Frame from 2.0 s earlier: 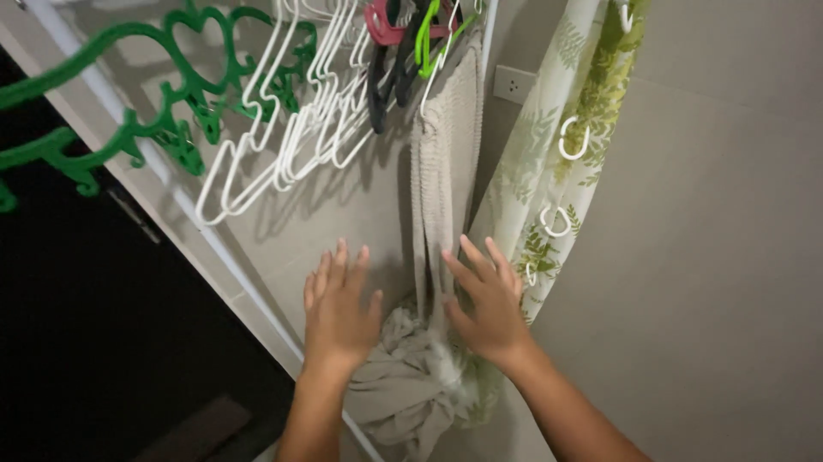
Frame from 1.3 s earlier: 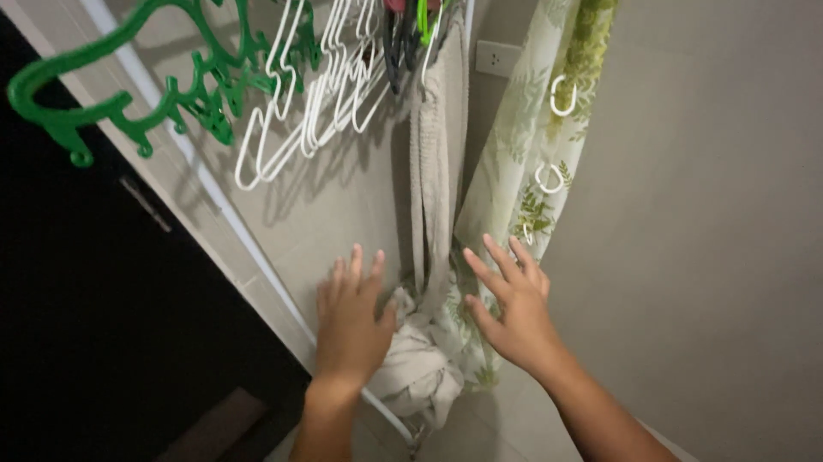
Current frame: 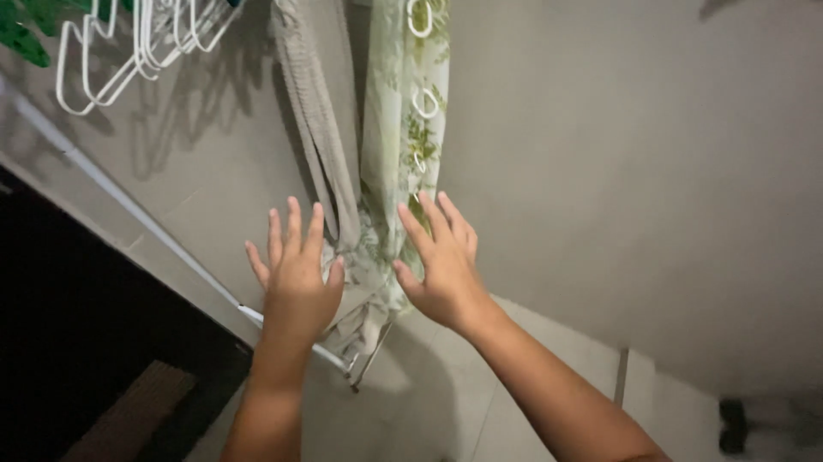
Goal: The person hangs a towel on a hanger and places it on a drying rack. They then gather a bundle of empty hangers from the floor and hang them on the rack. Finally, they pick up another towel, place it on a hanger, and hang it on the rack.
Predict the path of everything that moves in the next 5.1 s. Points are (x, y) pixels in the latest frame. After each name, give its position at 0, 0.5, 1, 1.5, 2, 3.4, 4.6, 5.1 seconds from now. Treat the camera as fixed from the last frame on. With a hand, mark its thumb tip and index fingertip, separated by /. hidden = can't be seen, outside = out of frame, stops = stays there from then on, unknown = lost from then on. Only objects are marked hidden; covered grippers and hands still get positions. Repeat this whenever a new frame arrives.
white ribbed towel: (356, 314) (356, 314) (356, 314) (356, 314) (356, 314) (343, 274) (349, 274) (385, 263)
left hand: (342, 264)/(316, 207) (312, 305)/(273, 240) (346, 337)/(312, 272) (354, 326)/(309, 258) (330, 308)/(296, 245) (328, 288)/(309, 250) (346, 305)/(306, 276) (349, 281)/(359, 261)
right hand: (398, 267)/(400, 207) (353, 314)/(369, 249) (377, 344)/(388, 278) (386, 333)/(401, 272) (349, 313)/(362, 261) (331, 300)/(345, 265) (370, 273)/(370, 245) (409, 277)/(407, 248)

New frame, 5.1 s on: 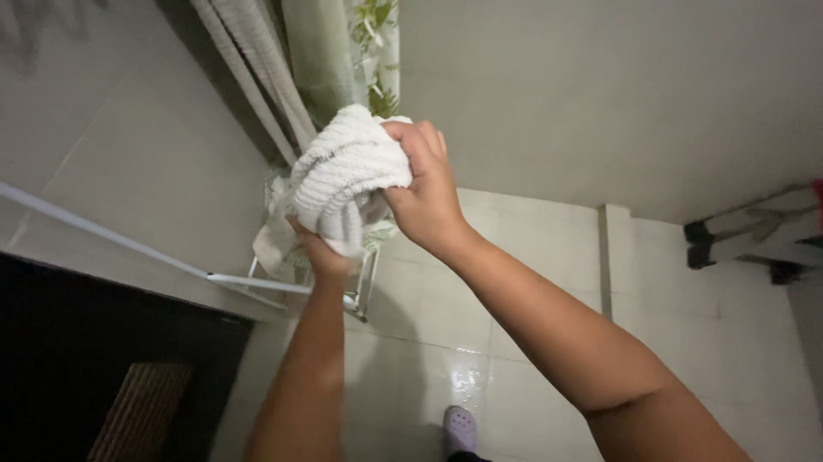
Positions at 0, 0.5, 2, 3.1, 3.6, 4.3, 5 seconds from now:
white ribbed towel: (347, 177) (391, 105) outside outside outside outside (336, 2)
left hand: (308, 212)/(313, 186) (236, 101)/(263, 67) outside outside outside outside (80, 64)/(107, 76)
right hand: (390, 176)/(380, 134) (503, 109)/(539, 47) outside outside outside outside outside

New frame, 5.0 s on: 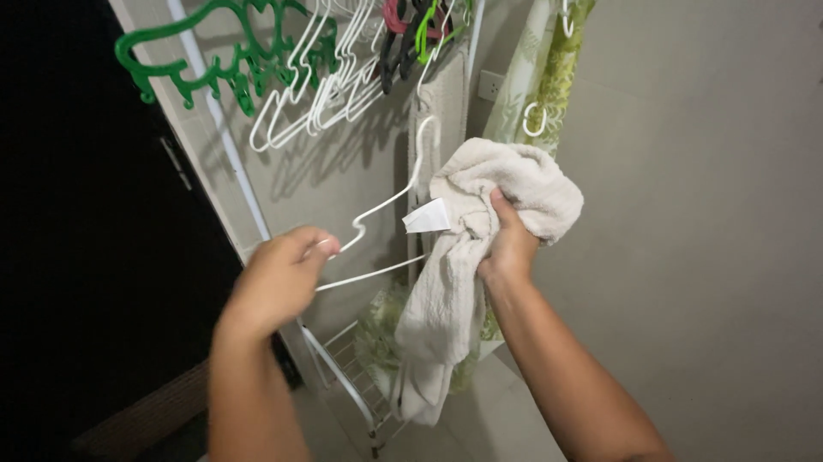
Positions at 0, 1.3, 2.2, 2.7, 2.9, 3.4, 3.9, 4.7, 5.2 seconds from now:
white ribbed towel: (463, 250) (478, 267) (485, 294) (490, 247) (464, 234) (474, 299) (488, 310) (486, 309) (477, 295)
white notched clothes hanger: (388, 228) (523, 185) (518, 248) (536, 237) (535, 240) (533, 215) (525, 222) (519, 206) (508, 195)
left hand: (328, 245)/(334, 248) (462, 235)/(470, 231) (478, 278)/(491, 224) (447, 191)/(454, 159) (415, 163)/(416, 132) (422, 259)/(439, 228) (514, 243)/(508, 229) (479, 238)/(458, 217) (452, 194)/(457, 185)
right hand: (497, 190)/(505, 177) (469, 237)/(489, 194) (528, 194)/(513, 214) (535, 223)/(528, 242) (535, 230)/(526, 246) (532, 187)/(523, 217) (533, 203)/(513, 220) (530, 206)/(513, 217) (555, 218)/(550, 215)

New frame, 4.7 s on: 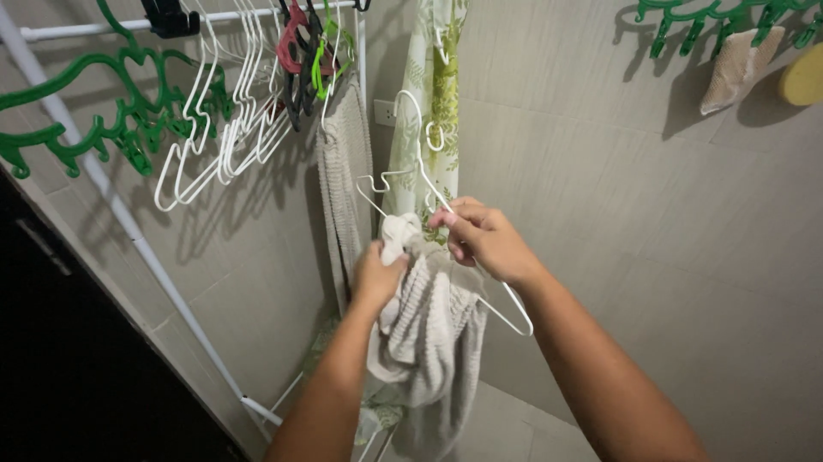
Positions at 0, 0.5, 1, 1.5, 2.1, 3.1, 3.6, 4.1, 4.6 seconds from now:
white ribbed towel: (431, 321) (420, 309) (417, 303) (435, 320) (438, 315) (436, 306) (439, 322) (418, 316) (426, 316)
white notched clothes hanger: (437, 218) (424, 210) (438, 207) (434, 186) (438, 204) (431, 177) (435, 175) stops
left hand: (407, 255)/(383, 240) (372, 219)/(375, 210) (340, 200)/(322, 178) (417, 263)/(402, 237) (385, 209)/(390, 200) (423, 221)/(430, 213) (413, 223)/(423, 224) (352, 206)/(347, 214) (373, 223)/(344, 211)
right hand: (447, 216)/(434, 229) (469, 221)/(465, 219) (481, 208)/(483, 211) (479, 186)/(480, 190) (475, 201)/(476, 197) (486, 179)/(486, 178) (491, 173)/(491, 170) (494, 178)/(496, 178) (496, 178)/(497, 174)

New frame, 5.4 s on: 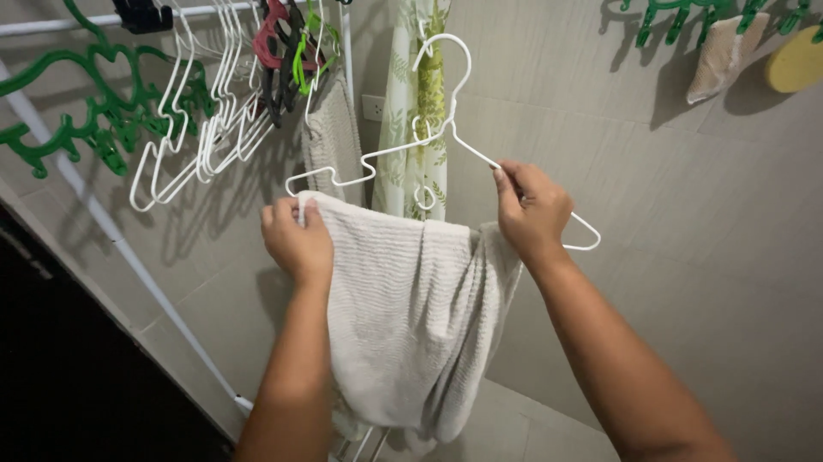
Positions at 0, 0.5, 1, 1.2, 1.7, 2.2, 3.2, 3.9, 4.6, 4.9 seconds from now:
white ribbed towel: (411, 314) (411, 322) (421, 331) (418, 341) (400, 328) (401, 327) (409, 316) (402, 333) (405, 331) (394, 323)
white notched clothes hanger: (440, 173) (426, 178) (436, 188) (430, 194) (402, 175) (404, 187) (404, 247) (392, 208) (387, 206) (385, 203)
left hand: (312, 204)/(300, 207) (385, 236)/(369, 199) (418, 250)/(414, 235) (429, 260)/(420, 245) (421, 229)/(410, 231) (425, 240)/(414, 244) (401, 220)/(392, 225) (413, 248)/(392, 265) stops
right hand: (499, 172)/(501, 167) (480, 170)/(481, 166) (495, 181)/(496, 177) (489, 181)/(490, 177) (452, 224)/(478, 206) (455, 226)/(465, 222) (492, 212)/(507, 199) (481, 208)/(480, 235) (474, 213)/(483, 214) (482, 200)/(466, 205)

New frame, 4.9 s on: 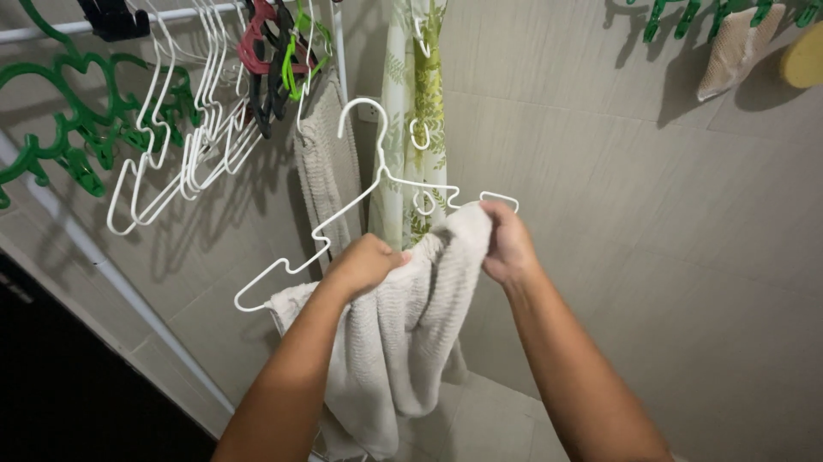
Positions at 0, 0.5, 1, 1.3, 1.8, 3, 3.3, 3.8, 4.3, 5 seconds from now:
white ribbed towel: (396, 331) (399, 341) (408, 355) (408, 367) (405, 327) (415, 321) (392, 313) (369, 257) (333, 210) (338, 172)
white notched clothes hanger: (383, 208) (378, 204) (382, 267) (381, 267) (411, 190) (409, 184) (394, 164) (367, 110) (342, 84) (344, 62)
left hand: (408, 257)/(387, 273) (399, 254)/(379, 270) (394, 263)/(380, 272) (403, 268)/(383, 273) (385, 238)/(364, 216) (378, 232)/(362, 213) (382, 217)/(367, 195) (309, 191)/(291, 167) (298, 143)/(258, 112) (294, 118)/(291, 114)
right hand: (483, 202)/(467, 208) (518, 210)/(533, 195) (428, 246)/(423, 249) (418, 293)/(410, 288) (427, 184)/(419, 194) (420, 171)/(412, 177) (396, 131)/(380, 133) (360, 69)/(347, 72) (341, 54)/(330, 57) (339, 38)/(331, 40)

